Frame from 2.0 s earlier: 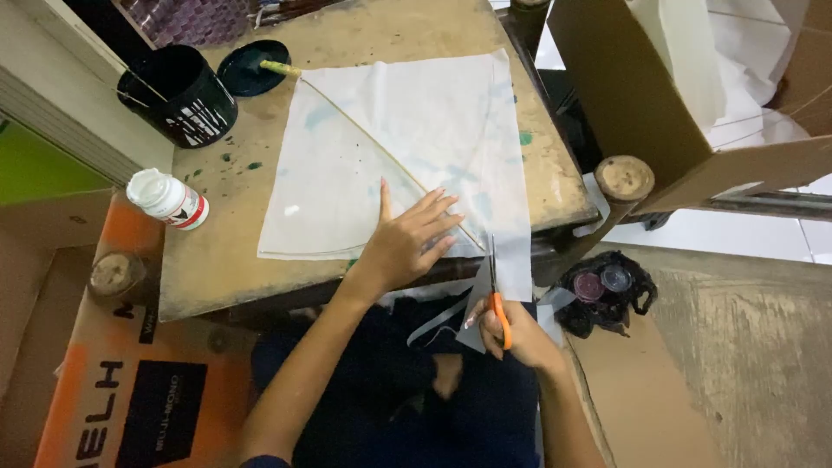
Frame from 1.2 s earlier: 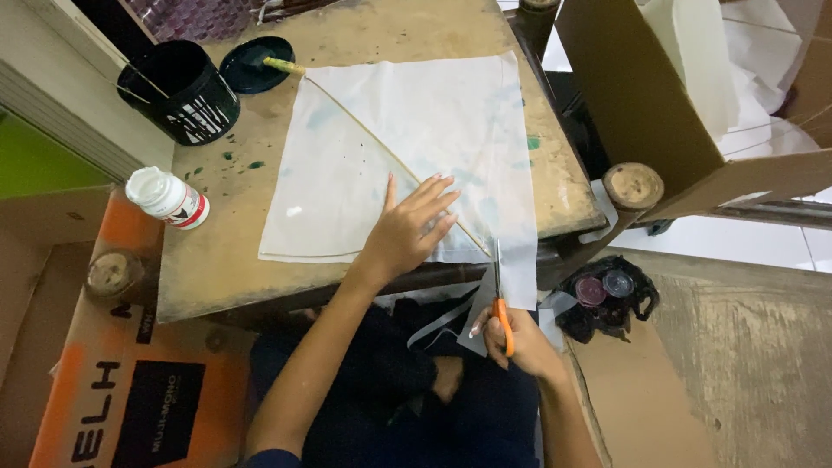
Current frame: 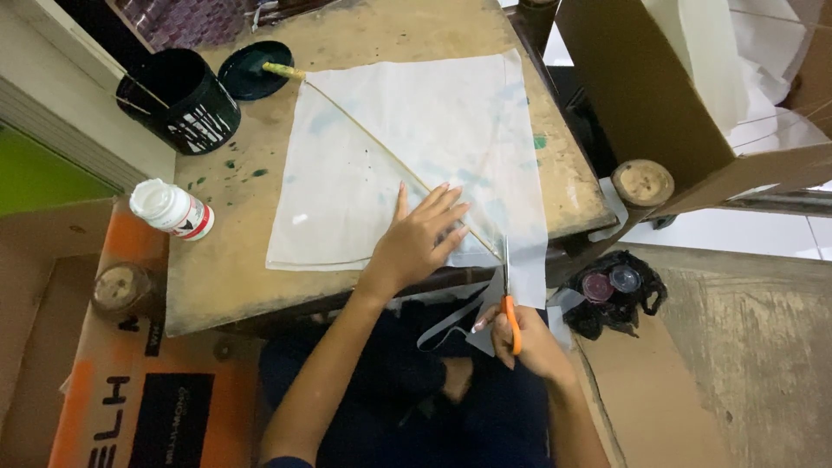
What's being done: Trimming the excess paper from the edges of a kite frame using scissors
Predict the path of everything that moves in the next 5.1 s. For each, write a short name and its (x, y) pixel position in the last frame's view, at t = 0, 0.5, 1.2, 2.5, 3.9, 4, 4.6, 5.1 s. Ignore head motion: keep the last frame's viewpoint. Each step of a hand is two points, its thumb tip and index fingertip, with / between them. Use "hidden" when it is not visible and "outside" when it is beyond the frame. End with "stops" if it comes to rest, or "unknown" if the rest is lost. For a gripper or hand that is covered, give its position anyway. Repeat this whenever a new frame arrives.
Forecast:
orange-handled scissors: (508, 296) (508, 293) (507, 287) (510, 276) (509, 273) (509, 274) (511, 294) (509, 296)
white paper kite with bamboo frame: (412, 166) (413, 167) (410, 167) (410, 168) (407, 169) (407, 170) (409, 185) (409, 185)
left hand: (465, 231)/(470, 207) (466, 231)/(470, 207) (465, 232)/(470, 208) (467, 233)/(470, 211) (466, 236)/(469, 215) (465, 236)/(469, 214) (462, 267)/(466, 235) (456, 253)/(462, 225)
right hand: (496, 313)/(483, 330) (489, 312)/(506, 356) (490, 302)/(493, 339) (497, 292)/(487, 316) (495, 291)/(499, 322) (495, 291)/(499, 322) (500, 307)/(481, 327) (500, 308)/(489, 333)

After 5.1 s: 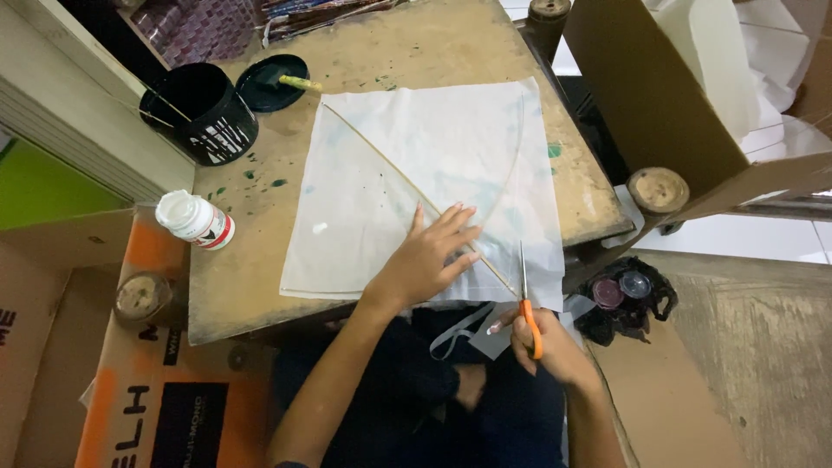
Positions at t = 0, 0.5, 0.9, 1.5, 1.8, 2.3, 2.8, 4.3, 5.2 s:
orange-handled scissors: (525, 302) (523, 296) (526, 296) (524, 296) (524, 292) (524, 290) (522, 287) stops
right hand: (517, 313)/(506, 338) (514, 309)/(494, 329) (515, 310)/(504, 341) (511, 307)/(501, 339) (513, 303)/(504, 338) (513, 299)/(508, 340) (504, 299)/(512, 341) (502, 300)/(515, 340) (509, 297)/(521, 331)

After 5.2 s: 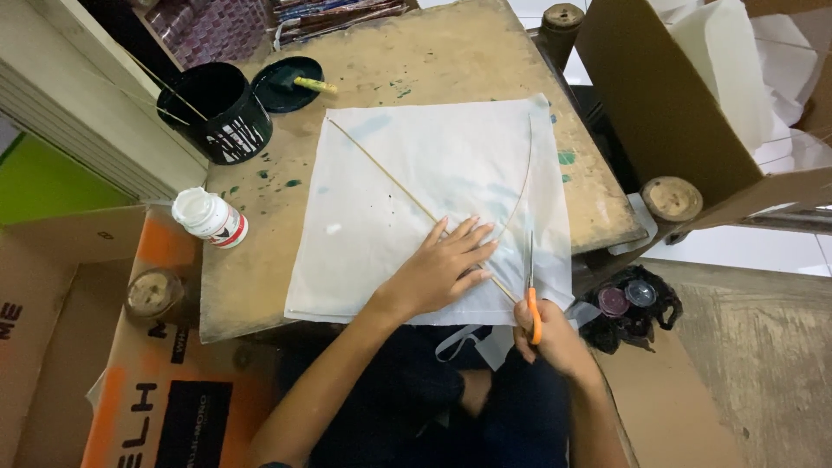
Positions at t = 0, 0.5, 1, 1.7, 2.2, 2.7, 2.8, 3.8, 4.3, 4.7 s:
white paper kite with bamboo frame: (433, 211) (431, 221) (429, 221) (428, 227) (427, 234) (425, 236) stops
left hand: (490, 275)/(502, 242) (489, 285)/(499, 254) (487, 278)/(498, 247) (485, 286)/(495, 258) (481, 293)/(492, 265) (479, 295)/(492, 266) (477, 295)/(491, 266) (493, 281)/(509, 250) stops
right hand: (516, 302)/(526, 336) (514, 315)/(521, 346) (508, 317)/(521, 348) (509, 313)/(520, 345) (510, 315)/(520, 345) (514, 314)/(524, 344) (513, 315)/(524, 345) (508, 311)/(519, 345) (505, 316)/(519, 347) (507, 310)/(521, 333)

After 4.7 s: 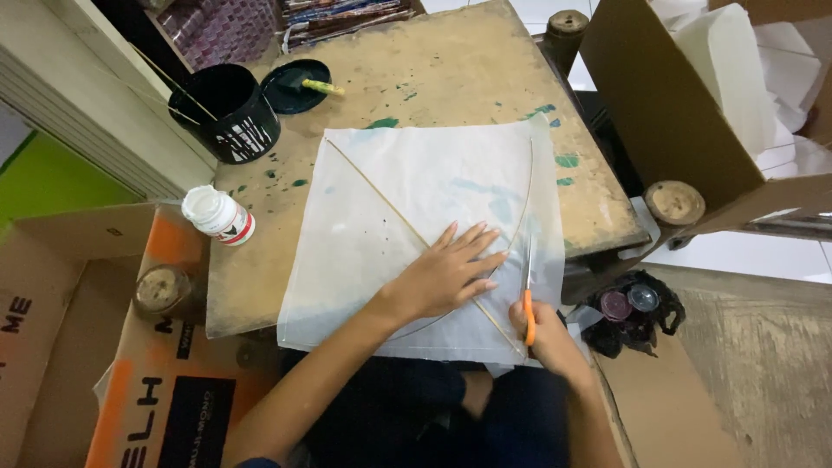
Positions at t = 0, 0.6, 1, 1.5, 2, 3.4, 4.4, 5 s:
white paper kite with bamboo frame: (428, 239) (425, 248) (423, 248) (423, 249) (424, 249) (422, 261) stops
left hand: (494, 284)/(510, 252) (493, 286)/(506, 249) (488, 272)/(492, 232) (489, 270)/(493, 232) (488, 271)/(494, 231) (490, 288)/(496, 242) (486, 274)/(492, 235) (488, 276)/(494, 236)
right hand: (510, 309)/(523, 332) (509, 316)/(522, 343) (510, 321)/(525, 348) (506, 320)/(526, 345) (503, 318)/(525, 339) (508, 313)/(525, 339) (514, 316)/(530, 349) (511, 306)/(531, 337)

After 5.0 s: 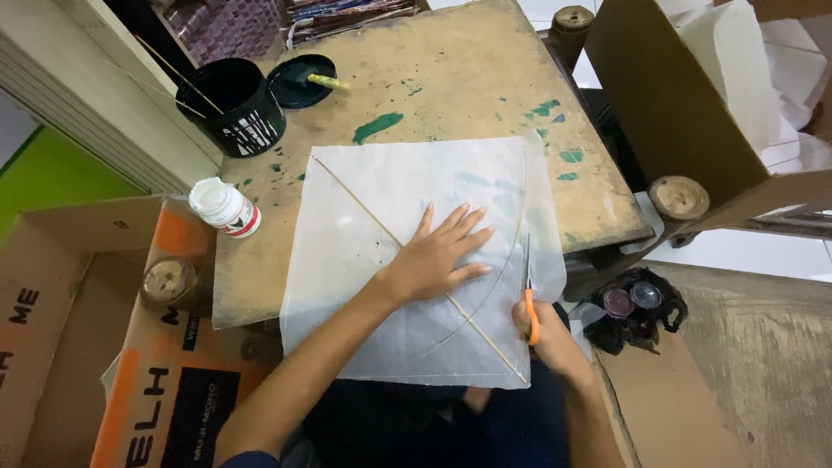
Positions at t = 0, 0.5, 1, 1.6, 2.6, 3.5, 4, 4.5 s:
white paper kite with bamboo frame: (421, 259) (420, 263) (418, 265) (418, 267) (413, 274) (410, 280) (410, 285) (410, 287)
left hand: (489, 270)/(495, 230) (489, 277)/(495, 235) (485, 269)/(489, 230) (483, 270)/(486, 232) (478, 258)/(480, 222) (476, 270)/(479, 230) stops
right hand: (511, 300)/(531, 331) (508, 306)/(528, 332) (505, 305)/(525, 337) (506, 301)/(524, 336) (512, 305)/(526, 337) (506, 303)/(522, 333) (512, 297)/(513, 321) (510, 298)/(517, 330)

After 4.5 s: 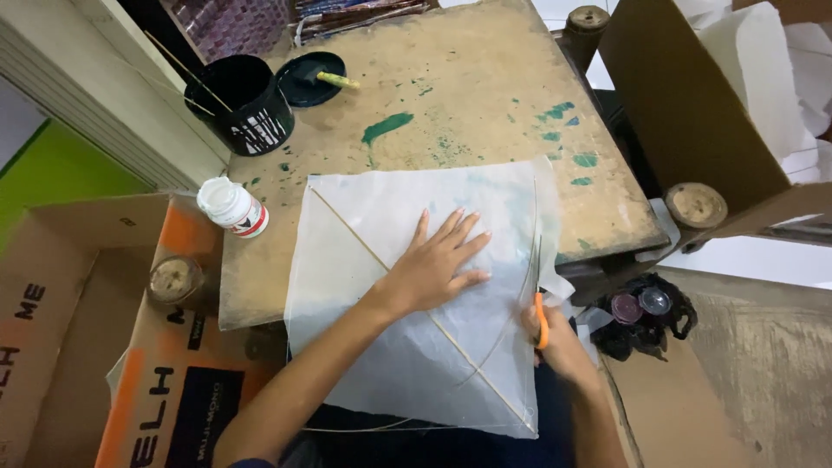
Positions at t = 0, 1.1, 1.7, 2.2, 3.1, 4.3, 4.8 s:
white paper kite with bamboo frame: (421, 291) (419, 296) (415, 296) (411, 297) (407, 299) (403, 303) (401, 306)
left hand: (490, 275)/(492, 234) (486, 280)/(490, 237) (481, 275)/(484, 235) (479, 271)/(481, 231) (478, 274)/(480, 235) (475, 282)/(481, 242) (471, 279)/(473, 241)
right hand: (522, 304)/(528, 336) (519, 295)/(524, 327) (529, 290)/(521, 306) (526, 293)/(520, 304) (527, 300)/(520, 301) (521, 297)/(520, 298) (521, 290)/(529, 326)

